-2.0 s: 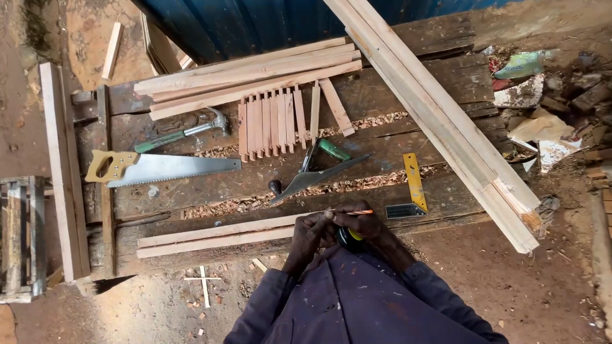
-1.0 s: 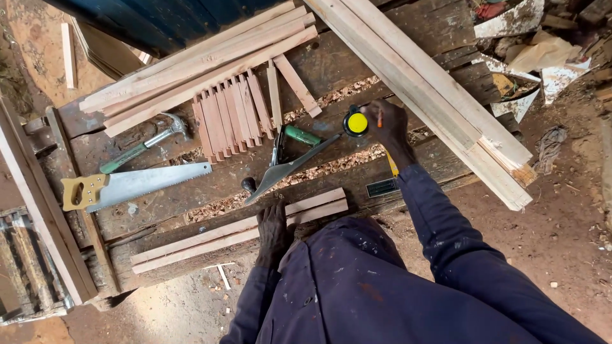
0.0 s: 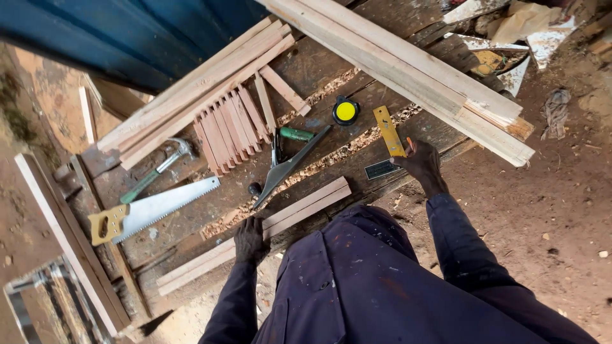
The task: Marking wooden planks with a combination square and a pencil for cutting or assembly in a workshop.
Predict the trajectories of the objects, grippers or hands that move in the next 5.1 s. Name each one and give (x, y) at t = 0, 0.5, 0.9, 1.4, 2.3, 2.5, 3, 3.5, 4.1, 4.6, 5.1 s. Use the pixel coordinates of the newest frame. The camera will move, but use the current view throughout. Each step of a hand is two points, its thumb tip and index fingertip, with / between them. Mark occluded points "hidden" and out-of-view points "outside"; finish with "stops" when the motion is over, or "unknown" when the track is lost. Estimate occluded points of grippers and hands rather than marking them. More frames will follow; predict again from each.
pair of wooden planks: (255, 235) (74, 260) (225, 266) (264, 238) (272, 234) (272, 233) (272, 234) (273, 234) (270, 234) (270, 237) (275, 237)
yellow try square: (391, 141) (398, 159) (421, 173) (398, 175) (367, 177) (364, 176) (367, 177) (367, 176) (365, 176) (368, 176) (352, 185)
orange striped pencil: (410, 145) (423, 171) (449, 192) (426, 192) (390, 193) (387, 192) (383, 199) (384, 197) (382, 197) (393, 197) (373, 201)
left hand: (268, 240)/(262, 220) (87, 244)/(50, 265) (199, 269)/(199, 275) (235, 242)/(238, 249) (302, 236)/(288, 211) (303, 236)/(292, 211) (303, 231)/(297, 208) (304, 231)/(301, 206) (306, 228)/(300, 207) (307, 228)/(301, 205) (319, 226)/(308, 201)
right hand: (394, 160)/(408, 159) (398, 171)/(407, 173) (424, 187)/(431, 188) (402, 189)/(409, 178) (372, 194)/(376, 181) (374, 193)/(375, 181) (369, 201)/(371, 179) (370, 196)/(375, 173) (366, 202)/(373, 179) (375, 199)/(382, 180) (360, 205)/(361, 196)

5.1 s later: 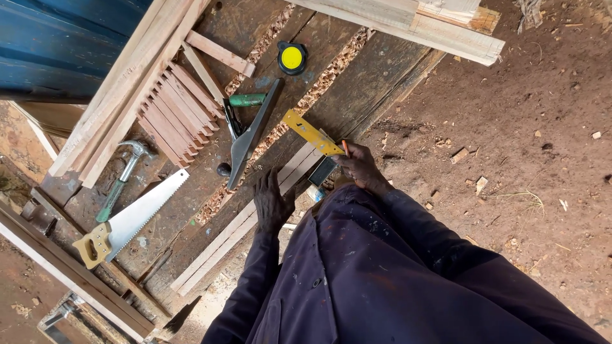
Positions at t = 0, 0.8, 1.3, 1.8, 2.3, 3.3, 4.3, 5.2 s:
pair of wooden planks: (254, 214) (256, 208) (254, 208) (255, 206) (253, 208) (249, 211) (245, 216) (245, 224)
yellow try square: (317, 139) (309, 139) (309, 139) (308, 139) (307, 139) (305, 139) (304, 141) (234, 133)
orange striped pencil: (345, 148) (340, 153) (340, 153) (340, 153) (376, 136) (340, 138) (340, 143) (269, 103)
left hand: (297, 190)/(278, 168) (328, 178)/(312, 147) (328, 176)/(311, 146) (326, 176)/(311, 147) (325, 177)/(311, 148) (326, 177)/(310, 147) (324, 177)/(308, 148) (263, 219)/(255, 218)
right hand: (332, 156)/(332, 147) (326, 163)/(328, 163) (326, 164)/(327, 162) (324, 163)/(326, 162) (374, 124)/(354, 136) (332, 140)/(335, 145) (336, 148)/(340, 158) (267, 125)/(265, 120)

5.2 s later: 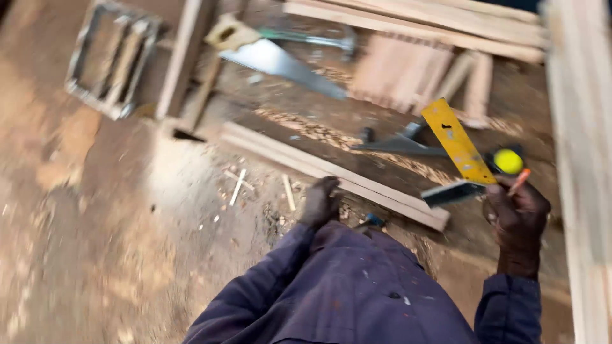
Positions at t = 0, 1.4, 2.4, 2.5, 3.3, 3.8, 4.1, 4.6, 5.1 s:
pair of wooden planks: (332, 176) (255, 148) (256, 149) (256, 149) (253, 149) (269, 152) (274, 153) (272, 153) (261, 152)
yellow try square: (461, 153) (220, 138) (228, 141) (227, 141) (230, 141) (243, 146) (248, 146) (246, 145) (237, 145)
orange striped pencil: (518, 183) (217, 102) (227, 104) (225, 104) (204, 89) (202, 123) stops
left hand: (345, 192)/(341, 182) (256, 119)/(253, 121) (253, 116)/(254, 123) (253, 117)/(254, 123) (248, 118)/(251, 124) (264, 123)/(265, 126) (267, 126)/(269, 128) (269, 125)/(270, 129) (258, 121)/(260, 127)
right hand: (491, 186)/(489, 179) (216, 113)/(217, 114) (223, 113)/(225, 112) (223, 115)/(224, 114) (195, 83)/(204, 94) (200, 126)/(200, 129) stops

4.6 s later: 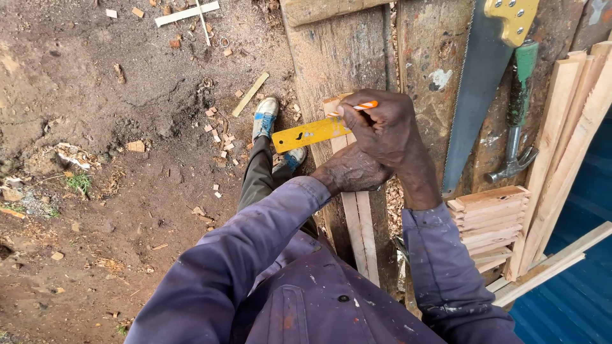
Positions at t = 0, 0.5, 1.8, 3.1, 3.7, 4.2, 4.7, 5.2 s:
pair of wooden planks: (355, 198) (354, 198) (358, 180) (369, 217) (387, 199) (398, 224) (385, 210) (406, 258)
yellow try square: (327, 129) (326, 128) (448, 106) outside outside outside outside (402, 323)
orange striped pencil: (354, 109) (355, 110) hidden outside outside outside outside (375, 343)
left hand: (388, 166)/(381, 169) (393, 164)/(384, 169) (387, 194)/(385, 185) (355, 210)/(382, 210) (368, 195)/(400, 186) (391, 223)/(406, 212) (371, 208)/(393, 205) (393, 294)/(409, 281)
right hand: (347, 109)/(346, 117) (345, 109)/(340, 110) (465, 110)/(469, 133) outside outside outside outside (383, 330)/(380, 327)

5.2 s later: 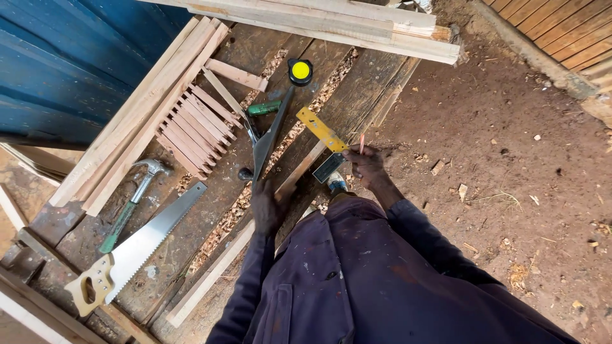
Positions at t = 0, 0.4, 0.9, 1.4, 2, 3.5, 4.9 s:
pair of wooden planks: (251, 227) (266, 212) (275, 205) (275, 205) (277, 203) (271, 205) (270, 207)
yellow try square: (325, 137) (317, 128) (317, 127) (316, 128) (316, 129) (315, 130) (364, 101)
orange striped pencil: (361, 144) (348, 139) (347, 135) (345, 136) (344, 137) (353, 126) (385, 111)
left hand: (294, 191)/(278, 183) (345, 161)/(326, 143) (342, 161)/(330, 140) (339, 162)/(328, 142) (340, 160)/(329, 141) (338, 163)/(327, 145) (295, 181)/(290, 169)
right hand: (342, 152)/(345, 150) (332, 147)/(334, 146) (333, 145)/(335, 144) (333, 148)/(335, 147) (333, 148)/(335, 149) (347, 126)/(343, 131) (377, 120)/(379, 124)

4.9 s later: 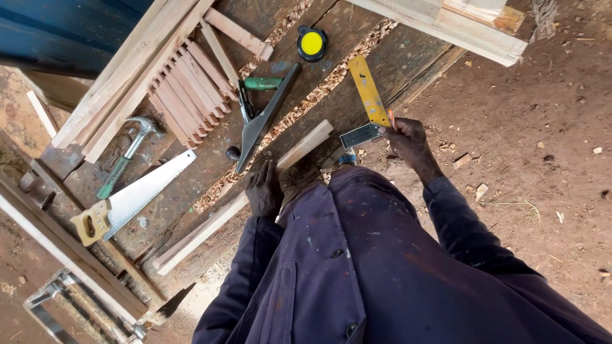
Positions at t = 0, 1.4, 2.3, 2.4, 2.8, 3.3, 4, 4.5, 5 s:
yellow try square: (370, 101) (314, 122) (315, 121) (315, 121) (314, 123) (313, 122) (312, 122) (311, 125) (345, 117)
orange striped pencil: (392, 119) (340, 139) (340, 139) (341, 139) (361, 128) (352, 137) (346, 139) (337, 143) (370, 134)
left hand: (278, 173)/(275, 160) (330, 166)/(322, 138) (329, 165)/(325, 142) (330, 164)/(325, 140) (326, 164)/(324, 139) (328, 165)/(323, 139) (328, 166)/(323, 140) (331, 167)/(324, 142) (276, 180)/(276, 161)
right hand: (379, 128)/(381, 133) (327, 147)/(331, 150) (326, 147)/(331, 149) (326, 145)/(329, 149) (351, 127)/(347, 142) (339, 131)/(337, 125) (334, 137)/(332, 131) (329, 149)/(332, 154) (360, 143)/(362, 142)

